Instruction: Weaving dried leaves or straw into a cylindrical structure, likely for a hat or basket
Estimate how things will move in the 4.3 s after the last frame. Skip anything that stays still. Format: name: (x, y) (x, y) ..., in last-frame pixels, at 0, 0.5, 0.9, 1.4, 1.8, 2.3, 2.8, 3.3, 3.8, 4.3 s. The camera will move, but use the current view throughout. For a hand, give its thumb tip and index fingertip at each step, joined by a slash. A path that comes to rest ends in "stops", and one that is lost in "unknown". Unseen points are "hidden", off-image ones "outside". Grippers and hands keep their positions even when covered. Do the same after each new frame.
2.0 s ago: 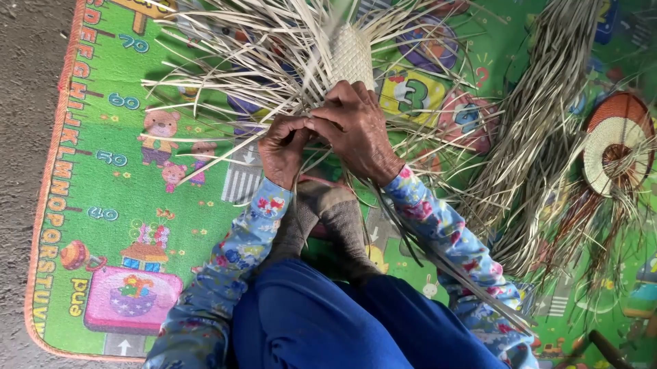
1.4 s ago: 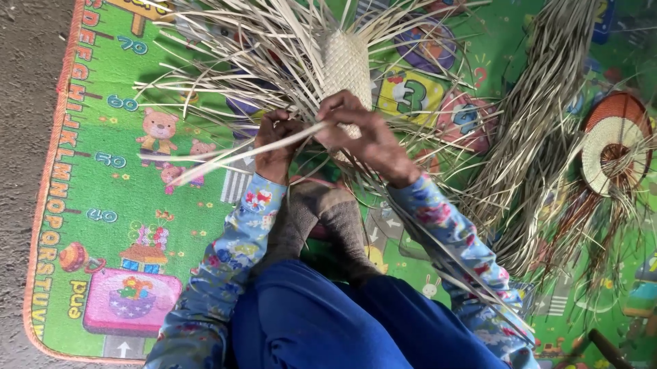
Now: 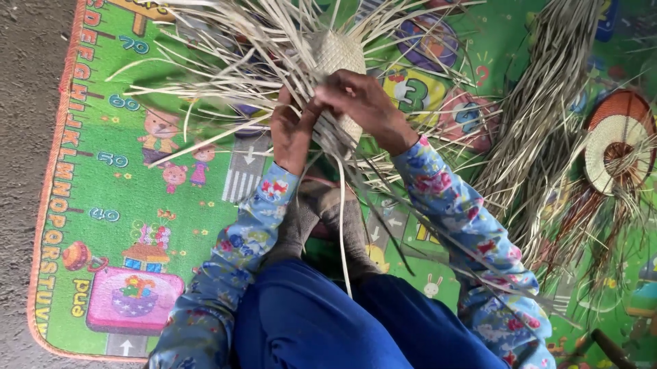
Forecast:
partly woven pale straw basket: (337, 90) (343, 72) (339, 86) (337, 88) (338, 91) (333, 94) (328, 100) (329, 100) stops
left hand: (328, 96)/(308, 79) (307, 78)/(313, 58) (276, 112)/(244, 88) (293, 110)/(292, 126) (297, 127)/(299, 133) (291, 126)/(292, 127) (292, 129)/(296, 128) (296, 128)/(299, 125) (293, 132)/(299, 124) (299, 135)/(299, 132)
right hand: (318, 89)/(322, 96) (281, 141)/(271, 133) (319, 105)/(315, 98) (337, 108)/(310, 98) (344, 141)/(313, 95) (297, 146)/(285, 127) (309, 134)/(326, 130) (296, 113)/(298, 105) (298, 116)/(323, 114) (293, 115)/(301, 113)

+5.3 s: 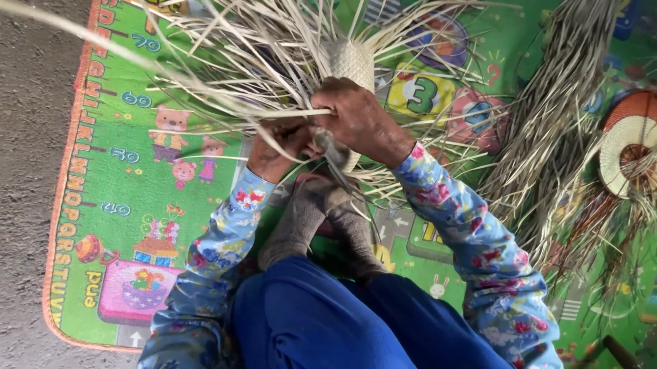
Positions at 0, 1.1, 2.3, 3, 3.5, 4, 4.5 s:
left hand: (313, 129)/(311, 128) (313, 112)/(313, 124) (324, 127)/(324, 134) (313, 116)/(311, 124) (325, 111)/(305, 126) (311, 146)/(324, 118) (319, 119)/(303, 114)
right hand: (314, 116)/(319, 115) (324, 117)/(323, 122) (309, 85)/(311, 64) (317, 134)/(321, 127) (299, 145)/(297, 129) (378, 77)/(365, 46) (320, 118)/(306, 110)

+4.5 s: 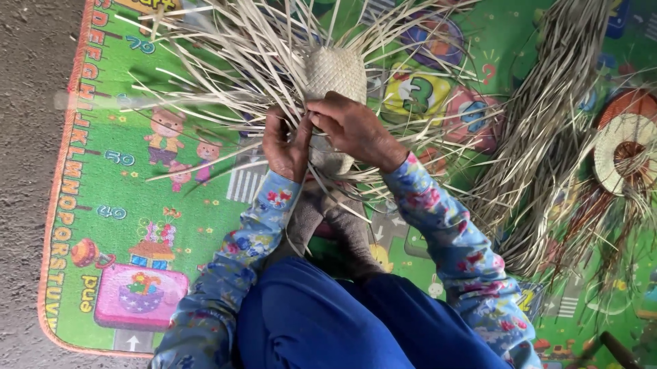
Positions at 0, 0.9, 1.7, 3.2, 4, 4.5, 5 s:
left hand: (313, 116)/(296, 111) (319, 98)/(292, 83) (272, 200)/(268, 200) (301, 127)/(301, 121) (306, 122)/(312, 128) (312, 123)/(320, 129) (324, 128)/(331, 136)
right hand: (313, 115)/(300, 107) (272, 149)/(283, 138) (354, 157)/(351, 148) (299, 113)/(296, 104) (301, 121)/(316, 119) (308, 114)/(307, 107) (312, 107)/(322, 114)

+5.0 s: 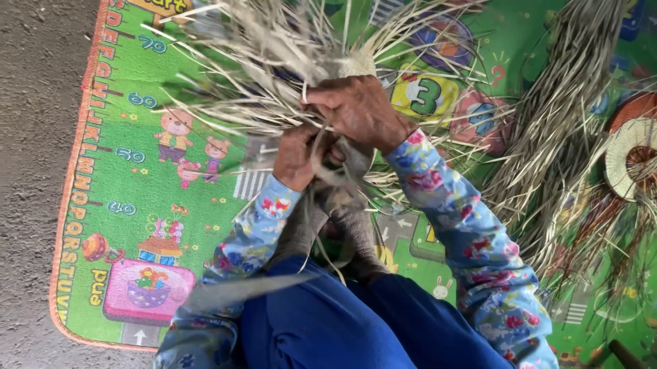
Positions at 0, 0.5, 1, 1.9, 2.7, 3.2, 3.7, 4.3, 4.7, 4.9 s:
left hand: (330, 128)/(336, 136) (317, 122)/(324, 128) (315, 117)/(320, 132) (316, 122)/(316, 135) (310, 115)/(311, 131) (323, 120)/(315, 136) (314, 125)/(310, 132) (326, 100)/(324, 100) (315, 91)/(305, 77) (281, 68)/(270, 69)
right hand: (318, 106)/(328, 113) (317, 112)/(329, 120) (321, 122)/(329, 124) (317, 119)/(314, 120) (333, 130)/(330, 130) (320, 104)/(320, 103) (322, 120)/(323, 116) (282, 161)/(307, 80) (343, 112)/(364, 66) (343, 122)/(361, 78)

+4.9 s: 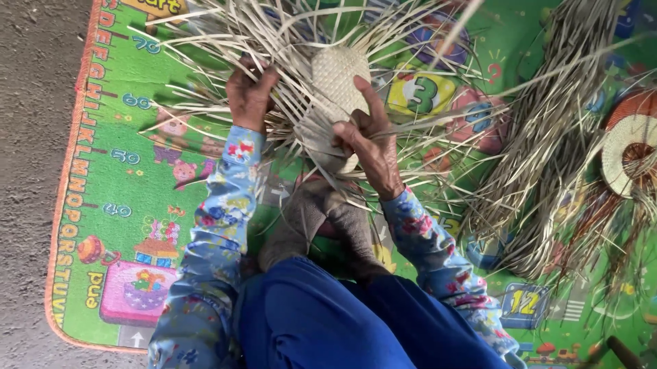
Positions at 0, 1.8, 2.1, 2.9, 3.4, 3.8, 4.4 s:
partly woven pale straw basket: (333, 103) (332, 73) (335, 69) (345, 73) (344, 65) (354, 65) (351, 60)
left hand: (276, 69)/(265, 70) (312, 67)/(315, 54) (317, 63)/(314, 63) (331, 85)/(340, 53) (330, 94)/(329, 98) (364, 101)/(346, 83) (286, 189)/(312, 181)
right hand: (337, 124)/(356, 79) (295, 154)/(353, 91) (353, 142)/(372, 69) (353, 143)/(376, 93) (341, 157)/(373, 88) (339, 138)/(387, 84) (349, 131)/(380, 95)

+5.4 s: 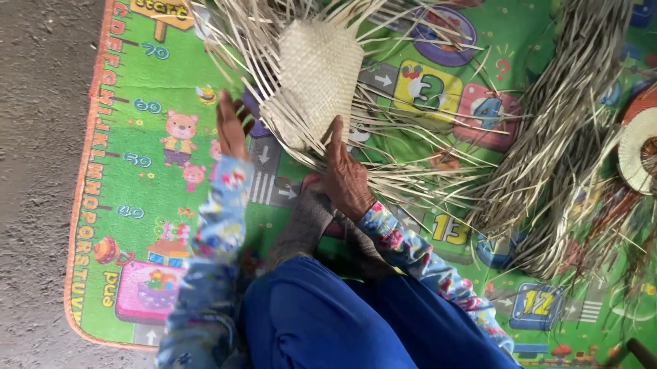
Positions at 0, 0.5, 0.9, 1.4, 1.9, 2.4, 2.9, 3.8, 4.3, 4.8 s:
partly woven pale straw basket: (313, 82) (323, 81) (347, 66) (374, 85) (373, 90) (381, 95) (377, 108) (372, 95) (360, 96) (349, 93)
left hand: (224, 86)/(233, 88) (283, 80)/(281, 108) (327, 78)/(323, 74) (350, 122)/(349, 113) (351, 120)/(353, 116) (381, 115)/(367, 112) (362, 110)/(361, 117) (386, 109)/(376, 115) (347, 114)/(335, 122) (323, 113)/(325, 112)
right hand: (311, 179)/(340, 117) (341, 158)/(349, 117) (387, 130)/(384, 104) (448, 129)/(446, 98) (344, 123)/(335, 116) (386, 101)/(377, 94) (393, 124)/(412, 103) (399, 139)/(379, 116) (352, 134)/(354, 128) (347, 136)/(367, 102)

